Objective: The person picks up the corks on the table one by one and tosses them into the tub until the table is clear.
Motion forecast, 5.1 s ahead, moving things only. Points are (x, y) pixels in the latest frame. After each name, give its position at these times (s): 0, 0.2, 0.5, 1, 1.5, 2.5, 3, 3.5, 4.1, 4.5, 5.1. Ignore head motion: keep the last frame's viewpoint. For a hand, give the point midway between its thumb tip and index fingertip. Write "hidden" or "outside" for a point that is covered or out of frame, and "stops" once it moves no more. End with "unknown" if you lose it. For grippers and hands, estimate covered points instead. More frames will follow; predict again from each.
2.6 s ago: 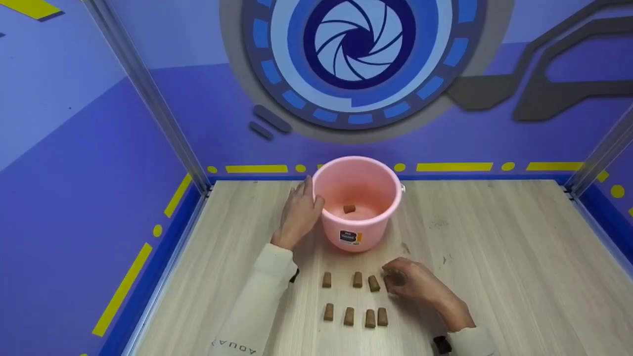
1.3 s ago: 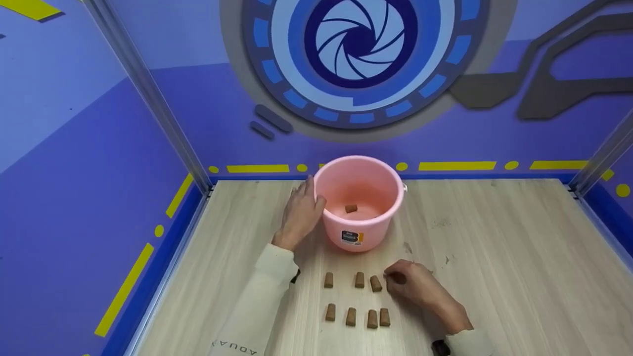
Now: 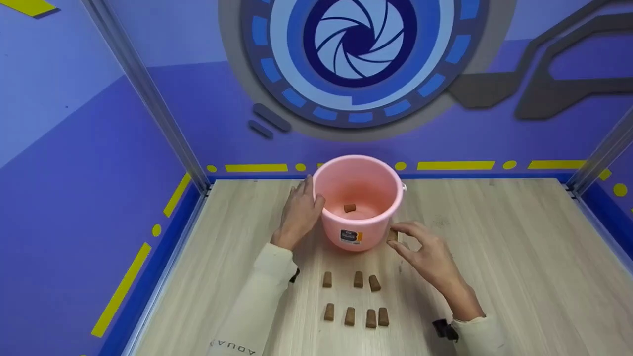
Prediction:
brown cork: (393, 236) (394, 231) (392, 223) (392, 210) (391, 206) (388, 200) (388, 203) (344, 212) stops
right hand: (392, 239) (394, 234) (395, 227) (394, 215) (393, 209) (390, 204) (388, 204) (394, 210) (395, 235) (383, 256) (378, 269)

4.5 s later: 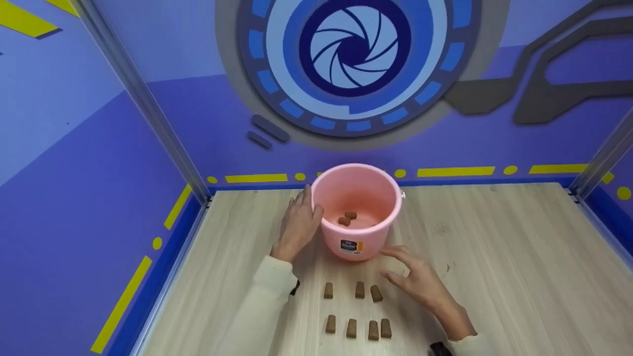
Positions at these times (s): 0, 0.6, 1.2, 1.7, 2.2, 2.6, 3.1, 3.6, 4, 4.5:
brown cork: (376, 294) (376, 294) (376, 294) (376, 293) (376, 295) (375, 291) (374, 276) (375, 262) (378, 250) (381, 234)
right hand: (383, 265) (379, 278) (376, 293) (376, 297) (376, 297) (376, 292) (375, 279) (376, 267) (381, 254) (386, 238)

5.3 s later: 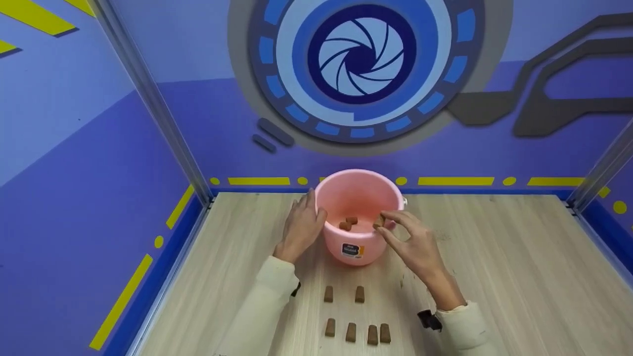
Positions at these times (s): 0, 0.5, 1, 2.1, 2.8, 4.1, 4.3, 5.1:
brown cork: (379, 221) (375, 218) (375, 217) (366, 231) stops
right hand: (383, 226) (380, 223) (378, 223) (377, 223) (382, 226) (385, 287) (383, 292) (380, 315)

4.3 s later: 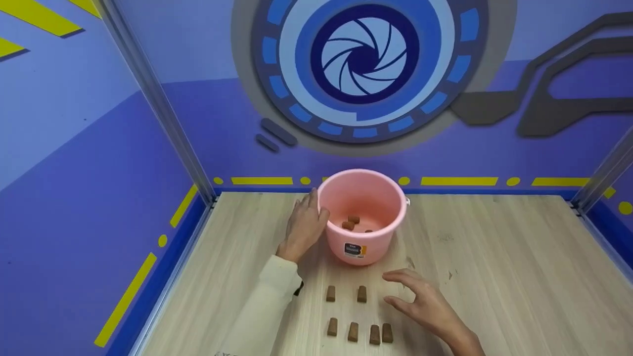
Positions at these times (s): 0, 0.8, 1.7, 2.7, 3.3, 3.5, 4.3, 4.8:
brown cork: (387, 333) (387, 333) (388, 333) (386, 328) (386, 309) (386, 302) (385, 269) (385, 248)
right hand: (386, 292) (382, 314) (385, 332) (384, 328) (385, 313) (385, 307) (385, 275) (388, 253)

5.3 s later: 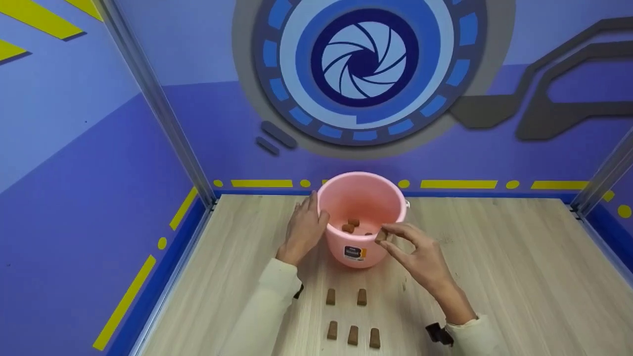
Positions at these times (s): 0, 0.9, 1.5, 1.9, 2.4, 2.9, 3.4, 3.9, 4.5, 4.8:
brown cork: (382, 234) (377, 222) (376, 223) hidden hidden hidden hidden hidden hidden hidden
right hand: (386, 240) (380, 227) (379, 228) (379, 228) (379, 228) (387, 218) (401, 200) (397, 197) stops

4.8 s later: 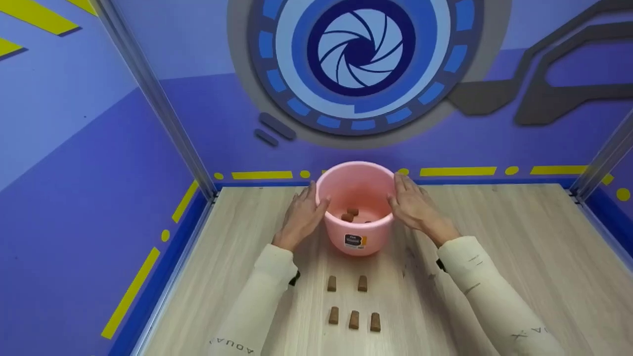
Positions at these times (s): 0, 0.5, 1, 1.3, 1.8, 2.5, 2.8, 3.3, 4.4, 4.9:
left hand: (325, 193) (307, 196) (291, 239) (299, 272) (327, 306) (338, 317) (341, 319) (342, 317) (343, 312) (344, 306)

